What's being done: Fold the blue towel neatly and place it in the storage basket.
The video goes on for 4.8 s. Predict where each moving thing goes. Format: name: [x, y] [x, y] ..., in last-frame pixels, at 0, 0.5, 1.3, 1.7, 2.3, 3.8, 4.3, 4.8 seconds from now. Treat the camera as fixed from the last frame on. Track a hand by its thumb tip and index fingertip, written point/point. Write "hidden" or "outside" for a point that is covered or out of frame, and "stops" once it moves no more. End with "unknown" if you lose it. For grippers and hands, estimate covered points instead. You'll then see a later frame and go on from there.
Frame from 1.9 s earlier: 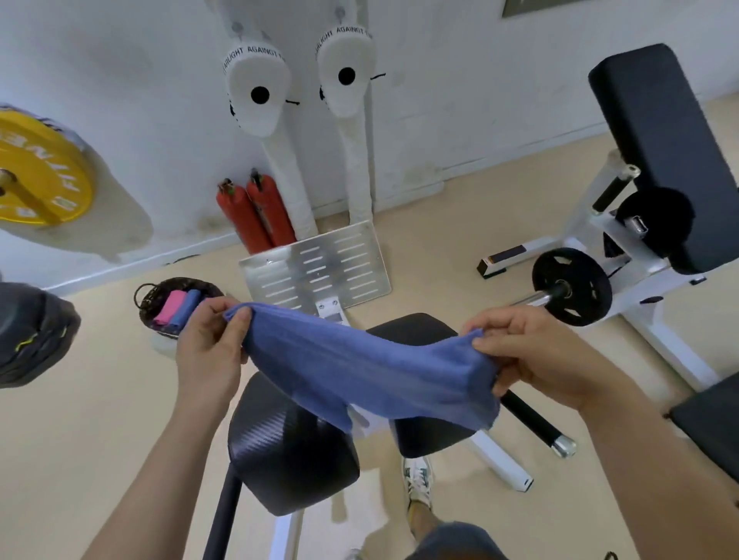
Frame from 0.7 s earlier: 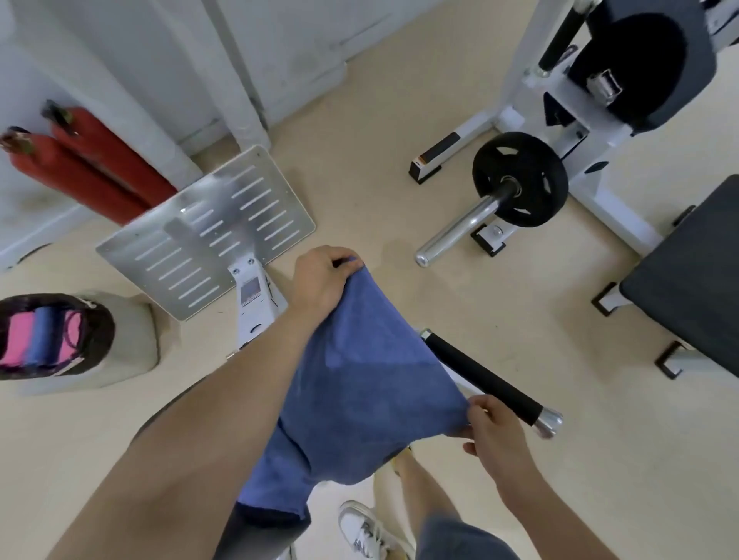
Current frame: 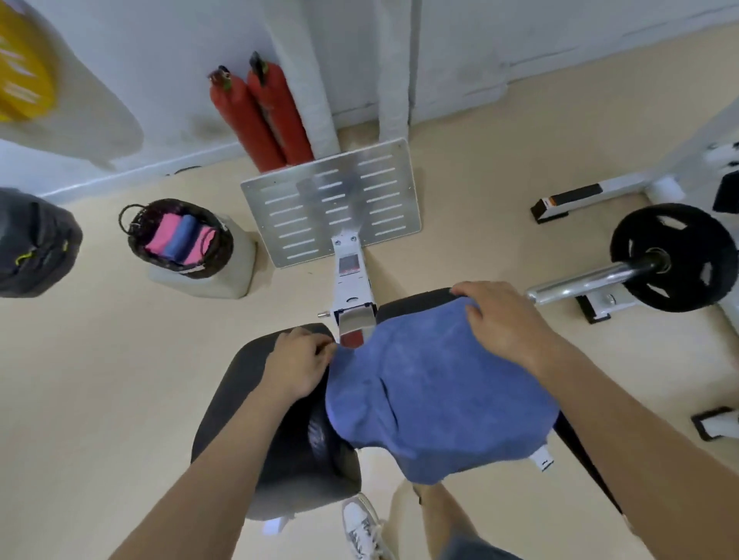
blue towel: [439, 390] [443, 387] [453, 375] [457, 390] [460, 363] hidden hidden hidden
left hand: [329, 344]/[328, 358] [350, 353]/[359, 350] [460, 286]/[461, 273] [489, 321]/[483, 328] [521, 412]/[508, 409] unknown
right hand: [473, 304]/[451, 288] [463, 307]/[460, 306] [475, 270]/[464, 266] [539, 415]/[554, 398] [520, 436]/[529, 432] unknown

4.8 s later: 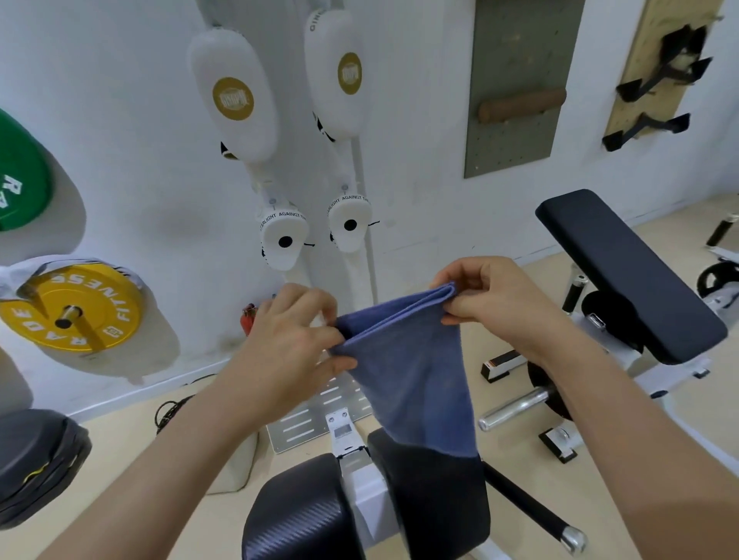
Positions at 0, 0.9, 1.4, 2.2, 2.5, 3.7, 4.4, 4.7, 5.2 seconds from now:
blue towel: [416, 369] [430, 442] [427, 452] [429, 452] [432, 458] [439, 467] [432, 457] stops
left hand: [350, 363]/[338, 357] [394, 405]/[384, 414] [378, 400]/[371, 401] [430, 505]/[414, 497] [438, 512]/[415, 505] [457, 526]/[454, 536] [394, 429]/[394, 432] [391, 431]/[389, 437] [393, 441]/[393, 443]
right hand: [450, 308]/[432, 297] [441, 390]/[435, 394] [418, 389]/[413, 387] [466, 468]/[474, 457] [466, 496]/[467, 455] [497, 503]/[504, 508] [431, 412]/[425, 413] [426, 412]/[425, 416] [426, 418]/[426, 418]

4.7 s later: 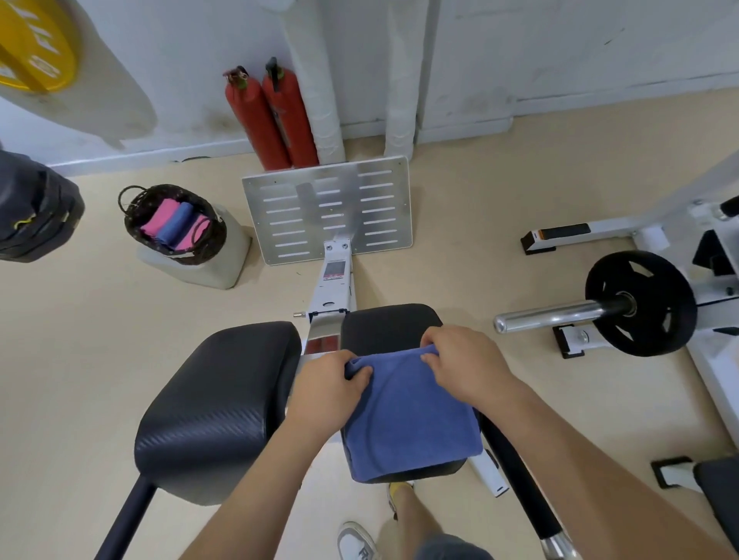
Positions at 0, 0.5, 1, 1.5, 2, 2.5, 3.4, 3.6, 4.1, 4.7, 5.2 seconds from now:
blue towel: [410, 416] [409, 413] [406, 413] [408, 412] [405, 363] [395, 357] [394, 343] [400, 342] [412, 336] [270, 535] hidden
left hand: [363, 358]/[360, 360] [363, 368]/[363, 368] [355, 366]/[369, 364] [385, 373]/[373, 370] [378, 395]/[384, 368] [385, 399]/[376, 388] [357, 330]/[367, 319] [369, 347]/[378, 339] [378, 338]/[379, 319] outside/[254, 487] unknown
right hand: [427, 343]/[423, 343] [424, 349]/[424, 348] [408, 361]/[407, 349] [414, 370]/[428, 351] [459, 407]/[443, 383] [422, 379]/[414, 377] [408, 326]/[424, 309] [414, 329]/[421, 305] [430, 347]/[410, 323] [250, 539]/[277, 432] unknown

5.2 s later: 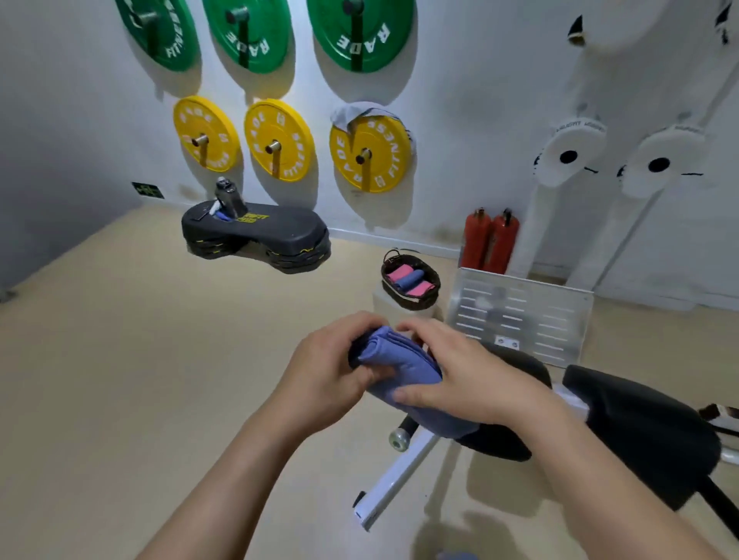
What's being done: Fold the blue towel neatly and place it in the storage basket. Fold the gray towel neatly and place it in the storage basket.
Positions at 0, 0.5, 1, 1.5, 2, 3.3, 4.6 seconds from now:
blue towel: [406, 375] [268, 276] [288, 202] [341, 197] [406, 240] [410, 276] [386, 164]
left hand: [385, 367]/[394, 335] [262, 259]/[247, 230] [272, 220]/[271, 209] [324, 195]/[328, 199] [392, 234]/[400, 234] [397, 281]/[410, 272] [391, 149]/[396, 149]
right hand: [388, 389]/[390, 332] [269, 269]/[276, 278] [295, 207]/[298, 208] [342, 208]/[349, 208] [407, 241]/[410, 236] [405, 272]/[414, 266] [402, 148]/[409, 144]

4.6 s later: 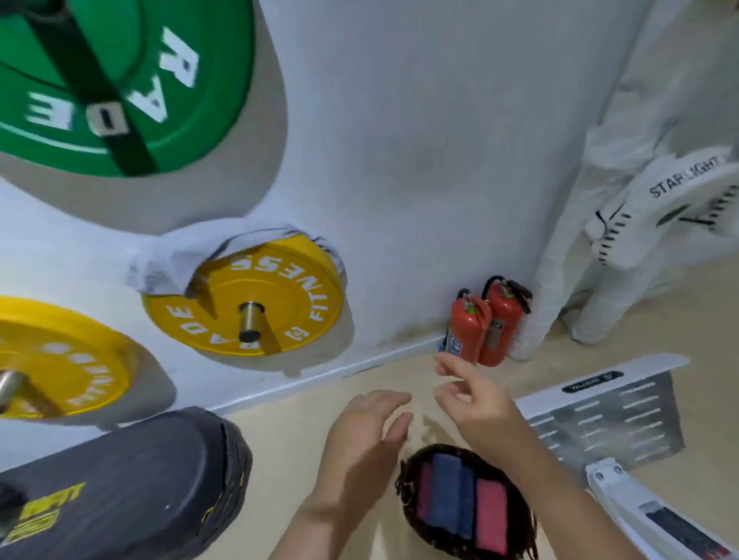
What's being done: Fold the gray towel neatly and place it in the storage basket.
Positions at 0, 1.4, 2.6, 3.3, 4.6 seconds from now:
gray towel: [202, 246] [70, 231] hidden hidden hidden
left hand: [411, 411]/[416, 394] [25, 177]/[31, 172] unknown
right hand: [436, 387]/[431, 351] [180, 209]/[174, 207] unknown

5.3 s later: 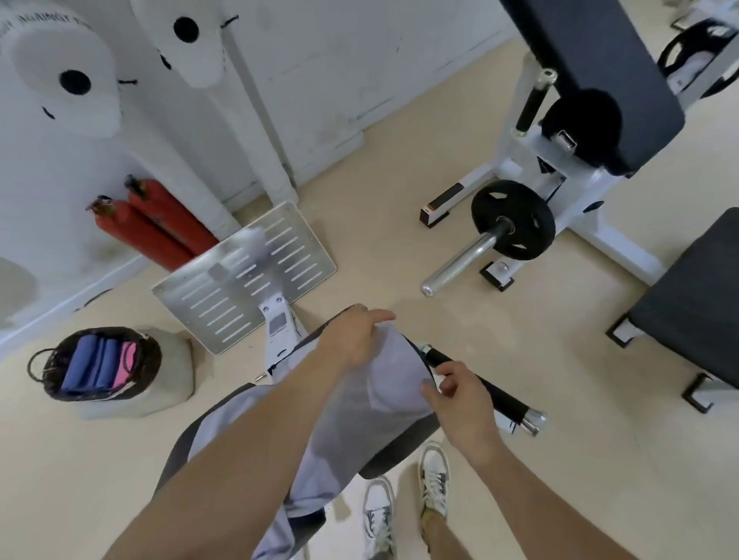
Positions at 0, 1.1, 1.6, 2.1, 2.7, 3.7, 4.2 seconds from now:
gray towel: [341, 421] [351, 413] [295, 431] [269, 447] [198, 497] [223, 476] [225, 479]
left hand: [371, 324]/[393, 315] [374, 314]/[383, 312] [179, 497]/[188, 485] [162, 534]/[163, 550] outside/[87, 555] outside outside/[198, 556]
right hand: [422, 384]/[433, 374] [418, 356]/[411, 345] [318, 383]/[307, 376] [205, 465]/[177, 474] [158, 515]/[147, 534] outside/[132, 539] [204, 511]/[212, 465]

